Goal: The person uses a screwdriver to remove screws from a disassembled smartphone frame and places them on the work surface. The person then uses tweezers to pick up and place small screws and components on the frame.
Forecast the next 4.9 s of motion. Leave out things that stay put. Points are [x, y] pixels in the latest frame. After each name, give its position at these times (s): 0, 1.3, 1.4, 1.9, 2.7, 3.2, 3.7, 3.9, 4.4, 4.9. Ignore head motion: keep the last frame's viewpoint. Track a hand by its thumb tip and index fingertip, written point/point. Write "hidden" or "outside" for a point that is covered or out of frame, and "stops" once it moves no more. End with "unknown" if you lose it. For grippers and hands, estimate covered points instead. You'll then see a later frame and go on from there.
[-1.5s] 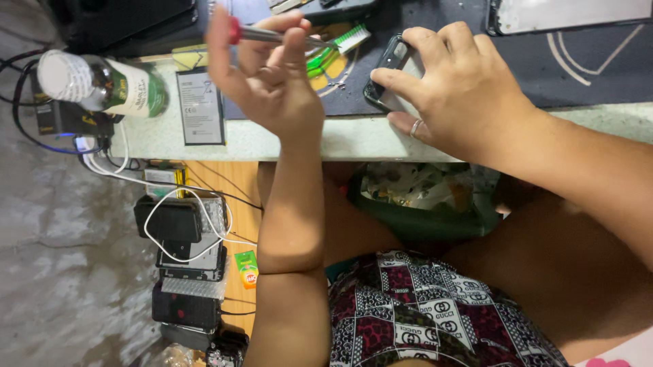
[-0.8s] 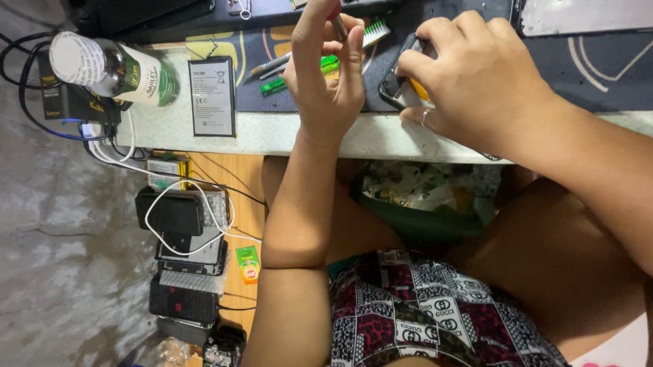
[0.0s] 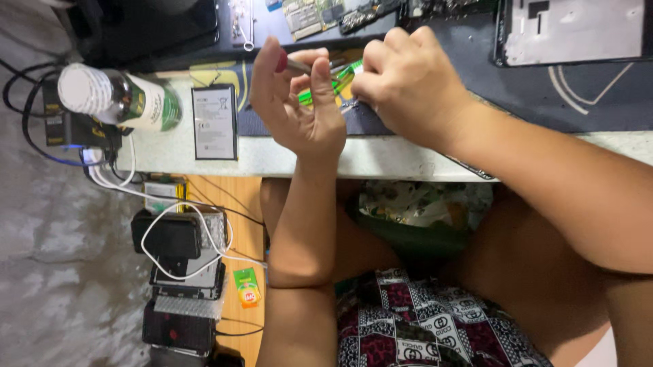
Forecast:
precision screwdriver with red cap: [302, 67] [315, 95] [314, 96] [311, 97] [313, 87] [310, 80] [312, 78] [311, 78] [315, 77] [350, 76]
left hand: [324, 64]/[268, 47] [324, 92]/[256, 109] [322, 92]/[255, 110] [321, 93]/[252, 113] [337, 91]/[254, 106] [331, 85]/[246, 92] [333, 84]/[245, 89] [335, 83]/[248, 84] [336, 81]/[248, 74] [366, 82]/[314, 55]
right hand: [368, 90]/[370, 94] [379, 48]/[375, 59] [380, 49]/[376, 60] [380, 52]/[376, 62] [384, 44]/[376, 57] [389, 43]/[382, 55] [398, 42]/[389, 53] [420, 29]/[410, 42] [468, 28]/[467, 21] unknown

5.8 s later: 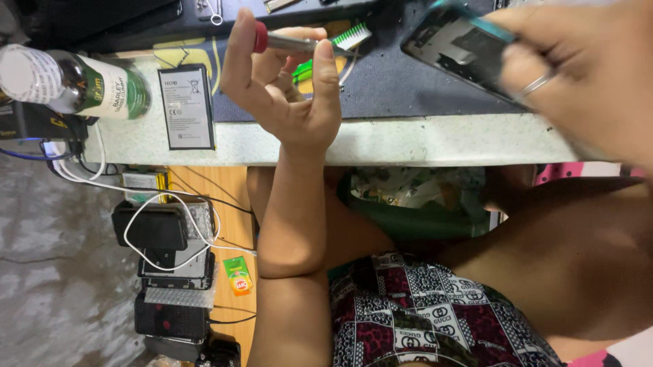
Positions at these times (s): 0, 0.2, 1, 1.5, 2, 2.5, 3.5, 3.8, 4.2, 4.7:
precision screwdriver with red cap: [298, 45] [291, 45] [300, 46] [298, 45] [253, 48] [271, 50] [301, 45] [293, 39] [299, 39] [337, 60]
smartphone frame with orange flex cable: [485, 59] [453, 93] [429, 85] stops
left hand: [324, 44]/[240, 22] [322, 43]/[233, 24] [325, 48]/[240, 24] [321, 45]/[238, 22] [277, 53]/[176, 54] [293, 55]/[190, 57] [326, 50]/[233, 35] [326, 45]/[220, 24] [329, 44]/[231, 22] [355, 62]/[296, 25]
right hand: [496, 60]/[472, 29] [445, 126]/[417, 85] [433, 8]/[419, 16] [415, 8]/[417, 15] [379, 11]/[379, 9] [373, 25]/[370, 22] [376, 39]/[378, 28] [374, 37]/[374, 27] [384, 44]/[372, 41] [401, 79]/[374, 83]

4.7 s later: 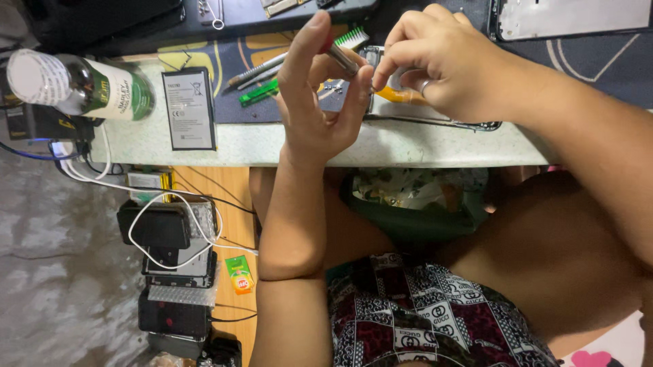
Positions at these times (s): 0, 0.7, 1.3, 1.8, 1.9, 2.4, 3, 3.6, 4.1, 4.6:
precision screwdriver with red cap: [345, 63] [355, 80] [354, 78] [374, 103] [389, 128] [363, 105] [353, 90] [345, 87] [359, 74] [345, 69]
left hand: [362, 66]/[307, 29] [369, 75]/[349, 48] [374, 83]/[373, 69] [389, 100]/[395, 105] [395, 112]/[418, 142] [387, 99]/[375, 113] [376, 84]/[352, 85] [372, 84]/[329, 62] [377, 79]/[348, 44] [359, 77]/[337, 42]
right hand: [407, 83]/[381, 86] [396, 93]/[372, 90] [391, 93]/[376, 87] [394, 100]/[376, 93] [391, 108]/[377, 97] [391, 107]/[375, 93] [376, 110]/[374, 89] [393, 104]/[378, 82] [396, 100]/[374, 92] [389, 126]/[368, 86]

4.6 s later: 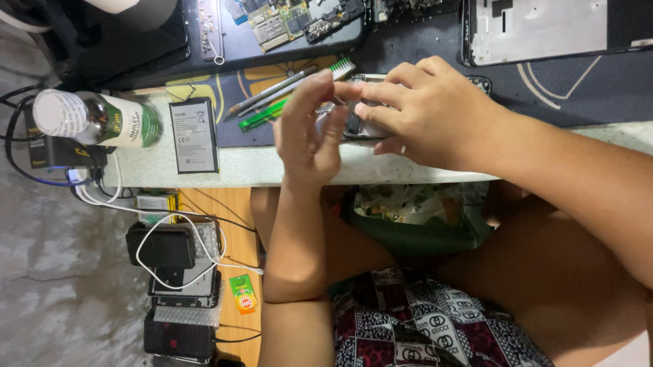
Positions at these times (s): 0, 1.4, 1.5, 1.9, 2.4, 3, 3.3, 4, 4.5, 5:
precision screwdriver with red cap: [337, 100] [349, 104] [344, 108] [337, 106] [244, 109] [254, 112] [258, 110] [258, 111] [265, 119] [268, 116]
smartphone frame with orange flex cable: [414, 108] [414, 108] [414, 108] [414, 108] [400, 112] [398, 120] stops
left hand: [350, 106]/[328, 77] [358, 109]/[341, 86] [360, 106]/[342, 83] [351, 108]/[334, 81] [258, 108]/[191, 108] [270, 111]/[207, 112] [275, 110]/[211, 112] [272, 111]/[207, 113] [275, 121]/[199, 140] [282, 113]/[207, 133]
right hand: [383, 147]/[362, 111] [386, 144]/[366, 110] [385, 145]/[367, 110] [382, 145]/[365, 112] [387, 145]/[374, 105] [345, 107]/[344, 96] [341, 110]/[345, 102] [340, 94]/[346, 89] [340, 71]/[340, 72] [338, 75]/[337, 78]

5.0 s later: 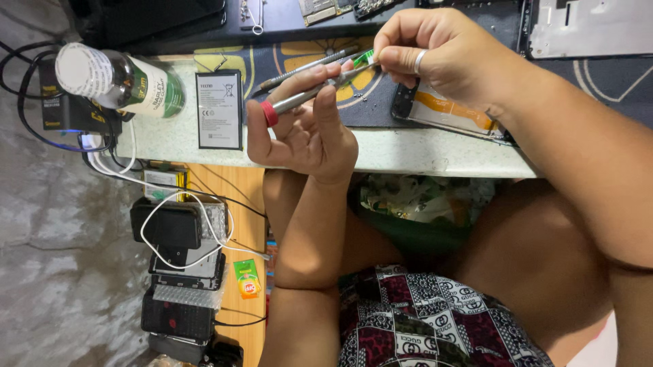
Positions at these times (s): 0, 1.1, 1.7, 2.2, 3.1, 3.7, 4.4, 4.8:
precision screwdriver with red cap: [314, 92] [310, 84] [333, 85] [365, 98] [377, 96] [370, 80] [380, 69] [383, 83]
smartphone frame with orange flex cable: [466, 109] [466, 109] [466, 109] [462, 105] [467, 101] [458, 96] stops
left hand: [326, 90]/[250, 104] [340, 77]/[243, 92] [368, 85]/[281, 73] [384, 99]/[348, 73] [393, 92]/[373, 72] [398, 86]/[365, 49] [397, 82]/[375, 39] [394, 89]/[380, 55]
right hand: [380, 57]/[378, 60] [379, 56]/[377, 61] [435, 83]/[395, 86] [427, 96]/[390, 101] [414, 111]/[394, 102] [432, 121]/[413, 108] [429, 124]/[408, 108] [430, 135]/[403, 110]

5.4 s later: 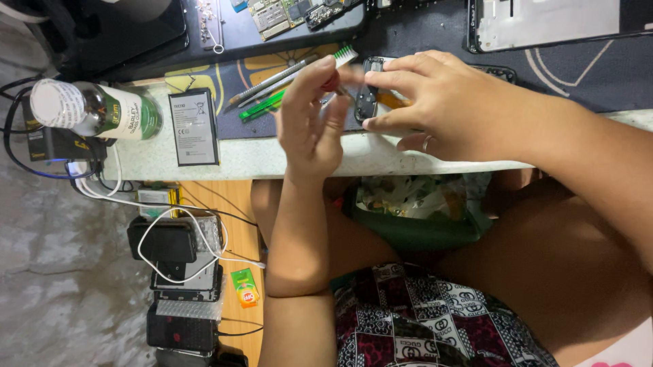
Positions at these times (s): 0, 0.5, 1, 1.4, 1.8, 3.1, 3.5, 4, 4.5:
precision screwdriver with red cap: [338, 87] [335, 93] [334, 89] [338, 91] [343, 100] [258, 98] [258, 101] [260, 115] [271, 110]
left hand: [352, 97]/[325, 63] [356, 98]/[324, 64] [349, 95]/[323, 61] [356, 96]/[329, 64] [355, 101]/[334, 70] [280, 93]/[209, 99] [280, 97]/[207, 105] [275, 111]/[200, 131] [284, 107]/[207, 128]
right hand: [408, 151]/[372, 130] [415, 147]/[378, 114] [412, 142]/[384, 114] [410, 142]/[376, 109] [404, 135]/[374, 112] [337, 99]/[338, 94] [330, 95]/[341, 92] [331, 64]/[334, 61] [341, 71]/[343, 61]

